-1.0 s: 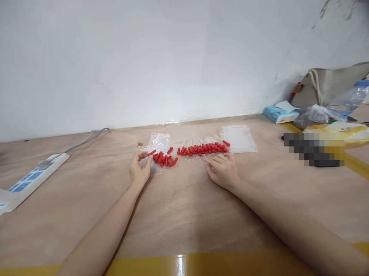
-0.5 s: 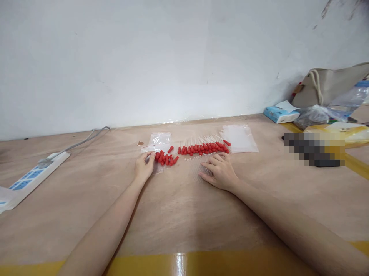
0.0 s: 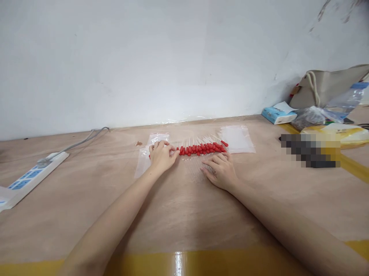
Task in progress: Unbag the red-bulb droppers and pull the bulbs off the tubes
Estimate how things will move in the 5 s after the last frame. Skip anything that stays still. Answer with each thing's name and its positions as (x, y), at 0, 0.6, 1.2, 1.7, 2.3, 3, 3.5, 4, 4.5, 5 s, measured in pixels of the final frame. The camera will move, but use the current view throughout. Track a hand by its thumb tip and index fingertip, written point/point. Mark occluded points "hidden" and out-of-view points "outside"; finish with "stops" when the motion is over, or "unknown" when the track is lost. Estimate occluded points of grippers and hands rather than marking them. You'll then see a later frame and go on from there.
red rubber bulb: (178, 150) (177, 149) (187, 174) (188, 179) (180, 169) (152, 155) (155, 154) (155, 155) hidden hidden
clear dropper tube: hidden hidden (198, 175) (197, 179) (204, 163) (202, 165) hidden hidden hidden hidden
red rubber bulb: (181, 151) (181, 151) (181, 151) (181, 151) (181, 151) (181, 151) (181, 151) (181, 151) (181, 151) (175, 141)
left hand: (178, 151)/(175, 151) (179, 150)/(176, 152) (187, 178)/(189, 169) (188, 180)/(189, 181) (177, 172)/(182, 165) (155, 155)/(154, 153) (154, 154)/(154, 152) (152, 152)/(152, 150) (177, 149)/(173, 151) (172, 142)/(169, 144)
right hand: (203, 168)/(203, 163) (209, 161)/(208, 153) (198, 176)/(196, 173) (199, 179)/(196, 178) (207, 164)/(203, 161) (200, 169)/(201, 166) (197, 176)/(199, 166) (198, 174)/(201, 166) (204, 165)/(204, 167) (206, 164)/(205, 162)

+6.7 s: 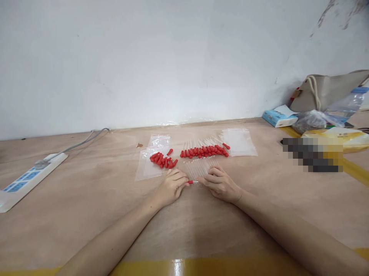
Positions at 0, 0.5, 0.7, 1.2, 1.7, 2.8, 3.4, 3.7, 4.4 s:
red rubber bulb: (190, 182) (189, 182) (175, 173) (151, 149) (163, 151) hidden hidden hidden hidden
clear dropper tube: (198, 182) (197, 181) (205, 172) (211, 160) (210, 165) hidden hidden hidden hidden
red rubber bulb: (182, 154) (182, 154) (182, 154) (182, 154) (182, 154) (183, 153) (194, 176) (196, 170) (202, 158)
clear dropper tube: hidden hidden hidden hidden hidden hidden (203, 168) (207, 170) (212, 162)
left hand: (189, 183)/(189, 185) (187, 182)/(188, 186) (174, 172)/(176, 180) (151, 152)/(148, 145) (165, 149)/(162, 150) (186, 152)/(185, 153) (189, 182)/(191, 181) (188, 182)/(184, 172) (191, 184)/(186, 170)
right hand: (206, 182)/(196, 181) (207, 183)/(196, 181) (213, 175)/(203, 170) (215, 164)/(213, 162) (213, 166)/(210, 165) (206, 173)/(207, 168) (209, 169)/(206, 158) (210, 170)/(206, 168) (214, 164)/(211, 161)

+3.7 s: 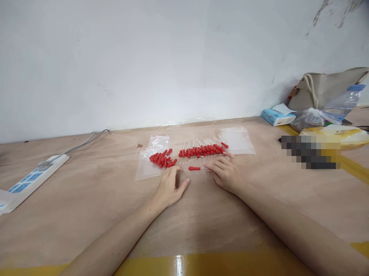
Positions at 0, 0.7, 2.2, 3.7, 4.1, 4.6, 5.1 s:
red rubber bulb: (194, 169) (200, 157) (177, 177) hidden hidden hidden hidden
clear dropper tube: (206, 169) (210, 161) (211, 172) hidden hidden hidden hidden
red rubber bulb: hidden hidden hidden hidden hidden (185, 169) (189, 177)
clear dropper tube: hidden hidden hidden hidden hidden (198, 163) (199, 177)
left hand: (187, 181)/(184, 171) (190, 183)/(185, 170) (179, 176)/(181, 182) (184, 162)/(184, 159) (193, 153)/(187, 152) (183, 172)/(182, 170) (190, 181)/(191, 173)
right hand: (209, 169)/(205, 167) (213, 163)/(210, 160) (215, 171)/(205, 169) (207, 176)/(207, 166) (208, 171)/(208, 161) (207, 171)/(210, 150) (199, 178)/(197, 176)

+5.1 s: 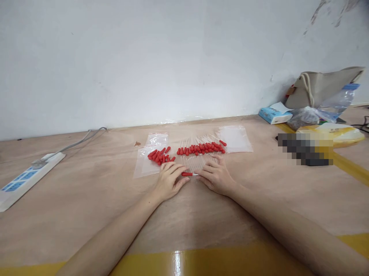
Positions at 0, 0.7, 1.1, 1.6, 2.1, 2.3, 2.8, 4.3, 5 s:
red rubber bulb: (187, 174) (188, 180) (179, 175) (181, 172) (180, 171) (181, 170) (190, 176) (187, 161) (186, 176)
clear dropper tube: (197, 175) (197, 180) (208, 158) (206, 159) (204, 162) (203, 162) (196, 172) (197, 155) (196, 176)
left hand: (188, 178)/(189, 170) (188, 180)/(186, 183) (178, 176)/(180, 177) (178, 175)/(184, 169) (180, 175)/(183, 169) (180, 176)/(182, 171) (190, 181)/(188, 180) (184, 163)/(184, 162) (188, 179)/(189, 173)
right hand: (198, 175)/(196, 173) (202, 180)/(192, 179) (214, 164)/(206, 159) (211, 160)/(208, 158) (202, 168)/(205, 162) (201, 169)/(204, 161) (196, 177)/(191, 173) (210, 165)/(207, 156) (199, 177)/(195, 174)

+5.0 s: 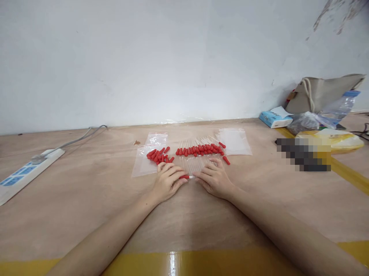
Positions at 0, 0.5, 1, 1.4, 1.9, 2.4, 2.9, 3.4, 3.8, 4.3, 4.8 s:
red rubber bulb: (184, 177) (182, 179) (154, 148) (158, 146) hidden hidden hidden hidden hidden hidden hidden
clear dropper tube: (194, 177) (192, 180) (194, 163) (194, 168) hidden hidden hidden hidden hidden hidden hidden
red rubber bulb: (178, 152) (178, 152) (178, 152) (178, 152) (178, 152) (178, 152) (177, 147) (180, 166) (183, 175) (182, 178) (167, 166)
clear dropper tube: hidden hidden hidden hidden hidden hidden (182, 141) (193, 167) (192, 175) (191, 178) (201, 160)
left hand: (186, 179)/(187, 174) (179, 178)/(180, 179) (154, 150)/(155, 144) (159, 147)/(157, 145) (167, 144)/(164, 145) (179, 150)/(175, 152) (175, 147)/(172, 150) (176, 169)/(177, 171) (183, 176)/(185, 172) (181, 178)/(180, 180) (166, 167)/(169, 172)
right hand: (197, 178)/(194, 175) (202, 179)/(196, 178) (199, 166)/(196, 166) (195, 168)/(194, 170) (186, 181)/(189, 172) (189, 189)/(189, 166) (185, 175)/(192, 160) (196, 171)/(195, 159) (195, 175)/(193, 174) (197, 177)/(192, 176) (207, 165)/(200, 161)

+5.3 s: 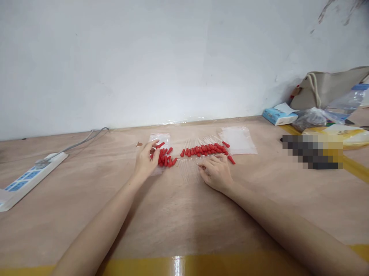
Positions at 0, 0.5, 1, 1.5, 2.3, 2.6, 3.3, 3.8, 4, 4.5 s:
red rubber bulb: (183, 153) (183, 153) (184, 152) (182, 162) (187, 179) (188, 180) (168, 169) (161, 143) (164, 145) hidden
clear dropper tube: hidden hidden hidden (194, 153) (196, 177) (196, 179) (206, 157) (200, 165) hidden hidden
left hand: (158, 149)/(159, 141) (168, 147)/(166, 147) (184, 154)/(180, 155) (180, 165)/(180, 164) (188, 181)/(188, 179) (187, 182)/(188, 182) (165, 172)/(168, 174) (163, 146)/(159, 143) (166, 146)/(163, 146) (181, 148)/(178, 149)
right hand: (202, 166)/(201, 168) (194, 179)/(193, 171) (193, 182)/(193, 172) (199, 170)/(200, 153) (203, 175)/(200, 175) (205, 177)/(198, 177) (214, 163)/(208, 157) (203, 168)/(200, 170) (197, 176)/(197, 172) (194, 184)/(195, 172)

